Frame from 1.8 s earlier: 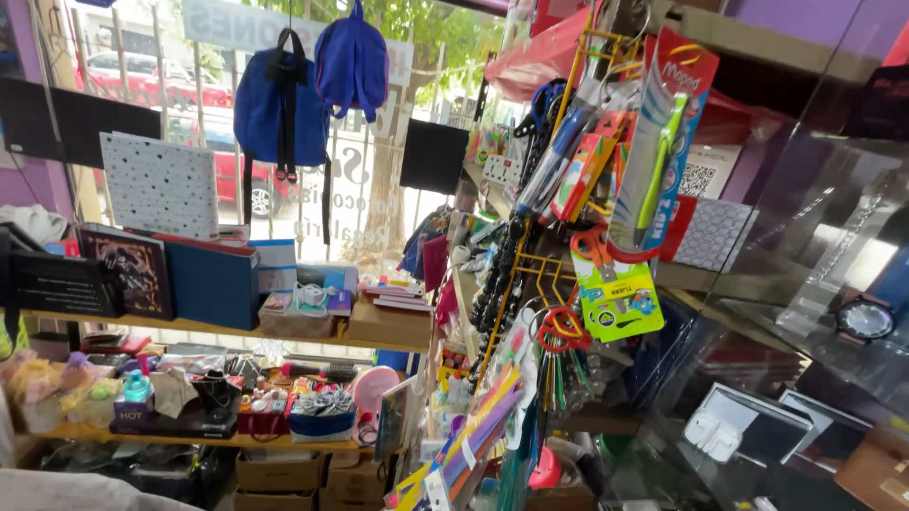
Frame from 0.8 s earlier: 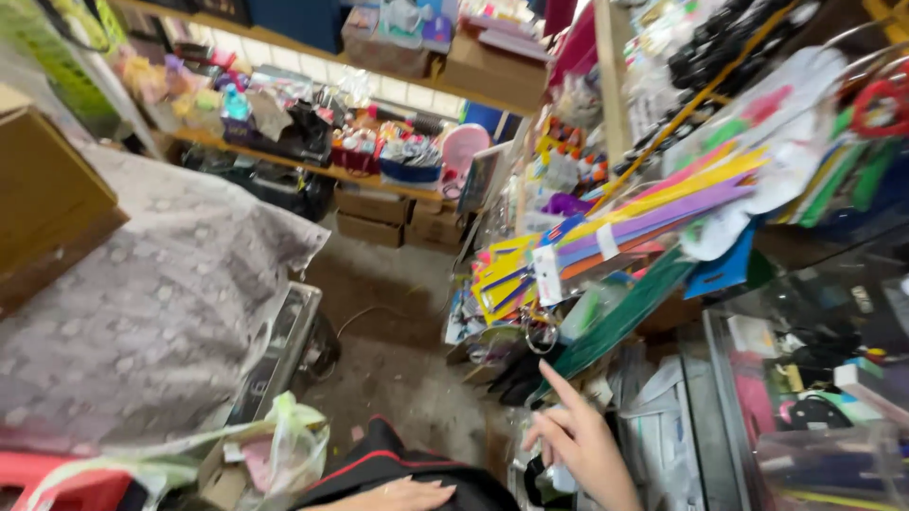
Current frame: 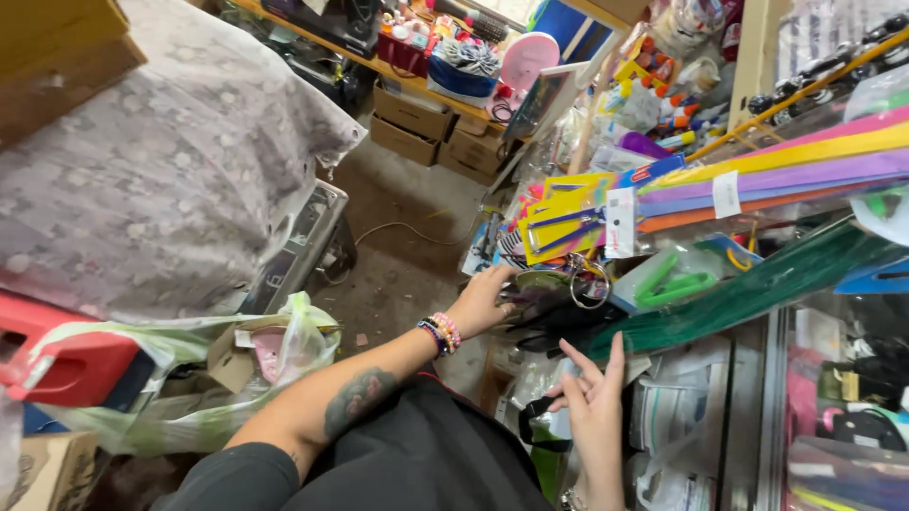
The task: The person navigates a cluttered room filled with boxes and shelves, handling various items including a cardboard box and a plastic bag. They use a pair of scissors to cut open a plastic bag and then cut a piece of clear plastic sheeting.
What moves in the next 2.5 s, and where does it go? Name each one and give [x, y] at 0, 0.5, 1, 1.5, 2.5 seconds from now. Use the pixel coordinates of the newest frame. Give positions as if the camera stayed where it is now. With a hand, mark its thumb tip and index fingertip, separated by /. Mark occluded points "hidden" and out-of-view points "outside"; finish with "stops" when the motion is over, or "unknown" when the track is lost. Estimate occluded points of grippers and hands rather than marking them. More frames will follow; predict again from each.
red-handled scissors: hidden [561, 309] [552, 296] [521, 309] [519, 326]
left hand: [512, 310]/[518, 282] [519, 370]/[547, 334] [512, 310]/[521, 291] [509, 361]/[489, 343] [529, 391]/[516, 375]
right hand: [569, 373]/[622, 337] [543, 336]/[588, 326] [560, 335]/[598, 326] [556, 330]/[586, 320] [563, 343]/[562, 337]

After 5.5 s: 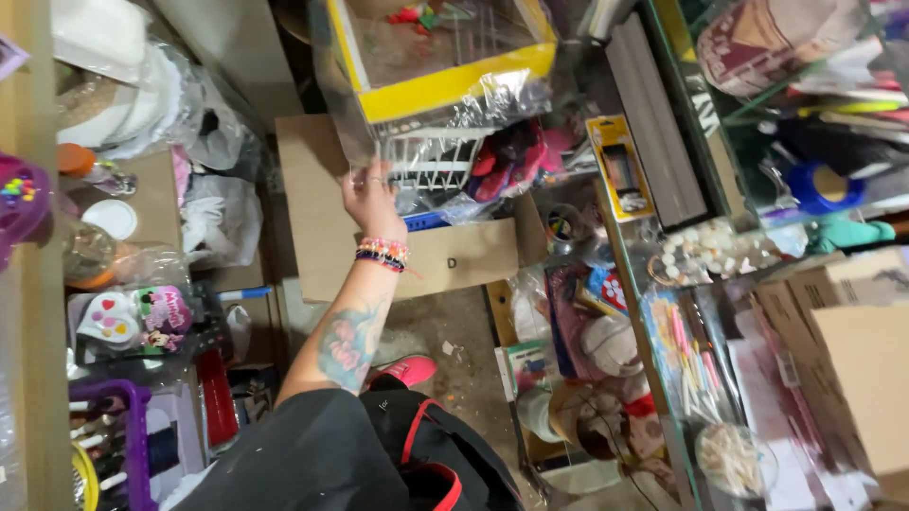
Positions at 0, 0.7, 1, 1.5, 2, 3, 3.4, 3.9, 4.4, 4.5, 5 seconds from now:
clear plastic sheet: [384, 128] outside outside outside outside outside outside outside outside outside outside
left hand: [377, 154]/[368, 167] outside outside outside outside outside outside outside outside outside outside

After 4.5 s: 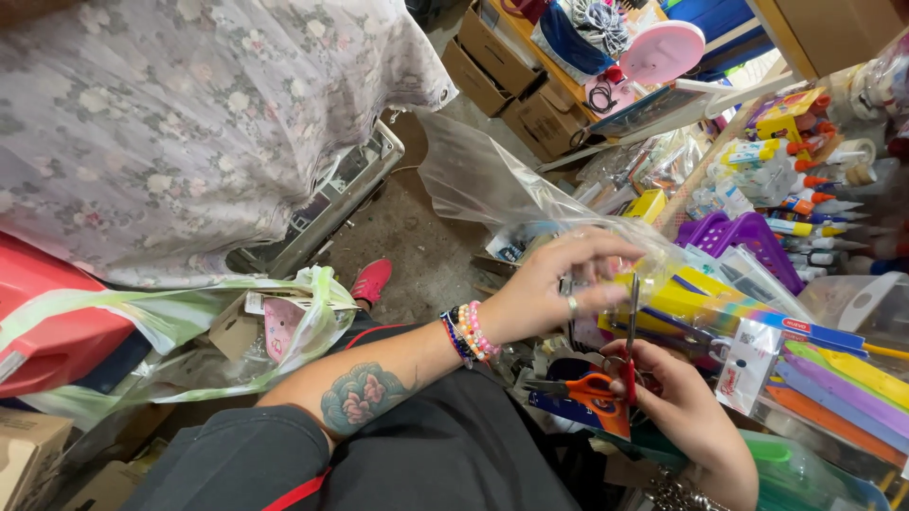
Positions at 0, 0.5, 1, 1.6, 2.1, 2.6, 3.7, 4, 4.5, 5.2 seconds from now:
red-handled scissors: [631, 345] [626, 352] [630, 349] [630, 346] [633, 347] [627, 348] [611, 349] [615, 348] [613, 348] [607, 325]
clear plastic sheet: [547, 202] [546, 194] [560, 203] [592, 237] [609, 248] [606, 246] [576, 222] [580, 220] [603, 183] [529, 155]
left hand: [623, 295]/[639, 258] [625, 278]/[641, 251] [631, 309]/[653, 266] [629, 311]/[645, 251] [623, 331]/[658, 271] [613, 294]/[623, 221] [611, 287]/[634, 262] [610, 292]/[648, 273] [616, 226]/[646, 202] [639, 16]/outside
right hand: [620, 375]/[605, 355] [615, 381]/[598, 354] [619, 380]/[598, 351] [613, 380]/[606, 367] [616, 379]/[603, 359] [617, 369]/[607, 369] [597, 385]/[598, 362] [604, 384]/[596, 356] [601, 371]/[597, 348] [591, 364]/[610, 363]

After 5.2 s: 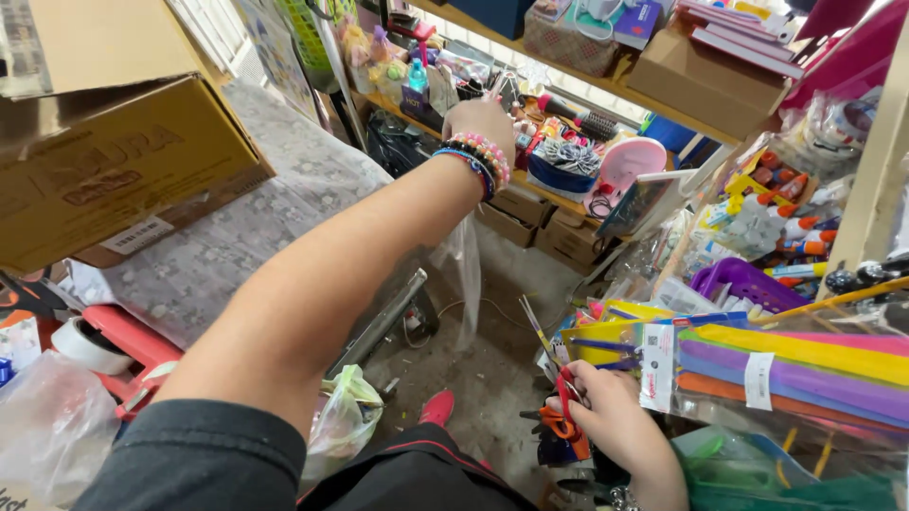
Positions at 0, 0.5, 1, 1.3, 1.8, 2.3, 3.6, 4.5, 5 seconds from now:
red-handled scissors: [554, 362] [551, 360] [559, 370] [559, 364] [564, 360] [566, 357] [580, 359] [575, 338] [569, 364]
clear plastic sheet: [462, 241] [460, 263] [478, 316] [494, 242] [531, 251] [523, 249] [518, 253] [527, 258] [508, 235]
left hand: [494, 143]/[484, 138] [436, 300]/[470, 283] [480, 326]/[499, 313] [505, 278]/[525, 235] [522, 289]/[532, 241] [538, 267]/[549, 247] [548, 292]/[556, 249] [543, 312]/[559, 252] [527, 262]/[543, 248]
right hand: [546, 400]/[568, 399] [547, 401]/[566, 392] [550, 401]/[565, 386] [545, 396]/[556, 383] [550, 391]/[548, 379] [547, 383]/[547, 378] [558, 384]/[557, 383] [551, 367]/[540, 347] [553, 389]/[553, 365]

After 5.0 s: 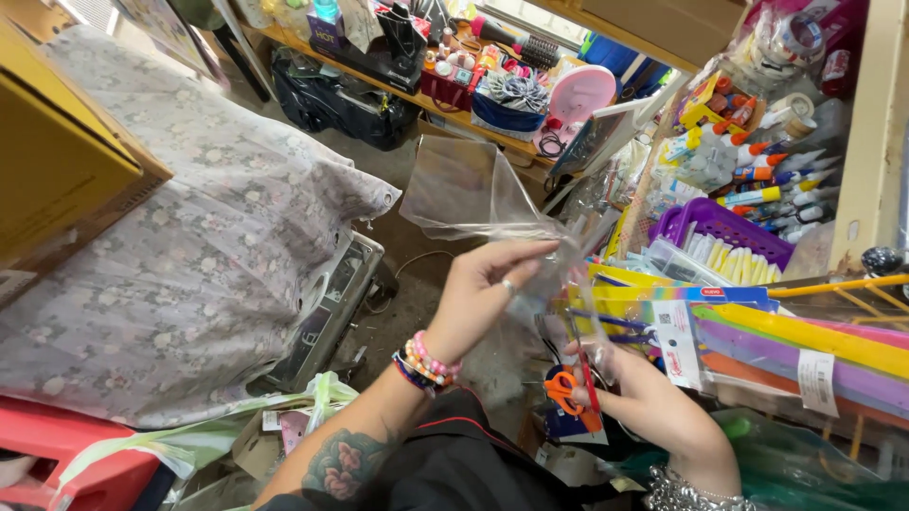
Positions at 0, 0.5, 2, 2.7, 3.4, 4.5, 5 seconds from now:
red-handled scissors: [582, 355] [574, 367] [547, 333] [553, 339] [558, 338] [556, 341] [550, 342]
clear plastic sheet: [511, 234] [469, 263] [469, 323] [475, 300] [481, 307] [490, 298] [490, 345]
left hand: [539, 265]/[556, 245] [458, 238]/[484, 246] [485, 334]/[489, 294] [494, 337]/[502, 284] [499, 343]/[508, 294] [467, 330]/[514, 303] [470, 343]/[512, 296]
right hand: [571, 386]/[563, 357] [566, 400]/[566, 361] [572, 364]/[597, 327] [571, 366]/[595, 332] [565, 368]/[594, 329] [583, 357]/[590, 333] [584, 358]/[589, 334]

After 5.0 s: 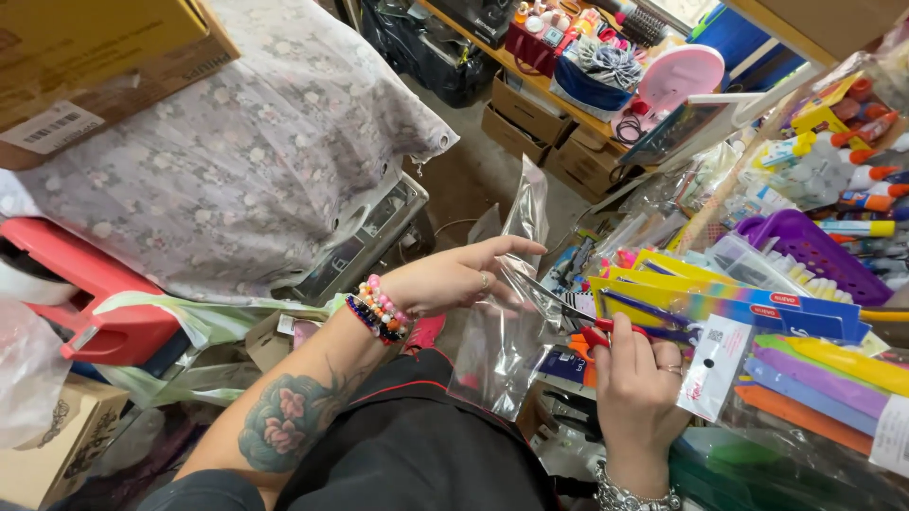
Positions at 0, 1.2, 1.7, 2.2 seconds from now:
clear plastic sheet: [511, 298] [508, 297] [525, 274] [541, 274]
left hand: [492, 290]/[548, 253] [517, 308]/[532, 273] [526, 316]/[540, 278] [534, 332]/[553, 289]

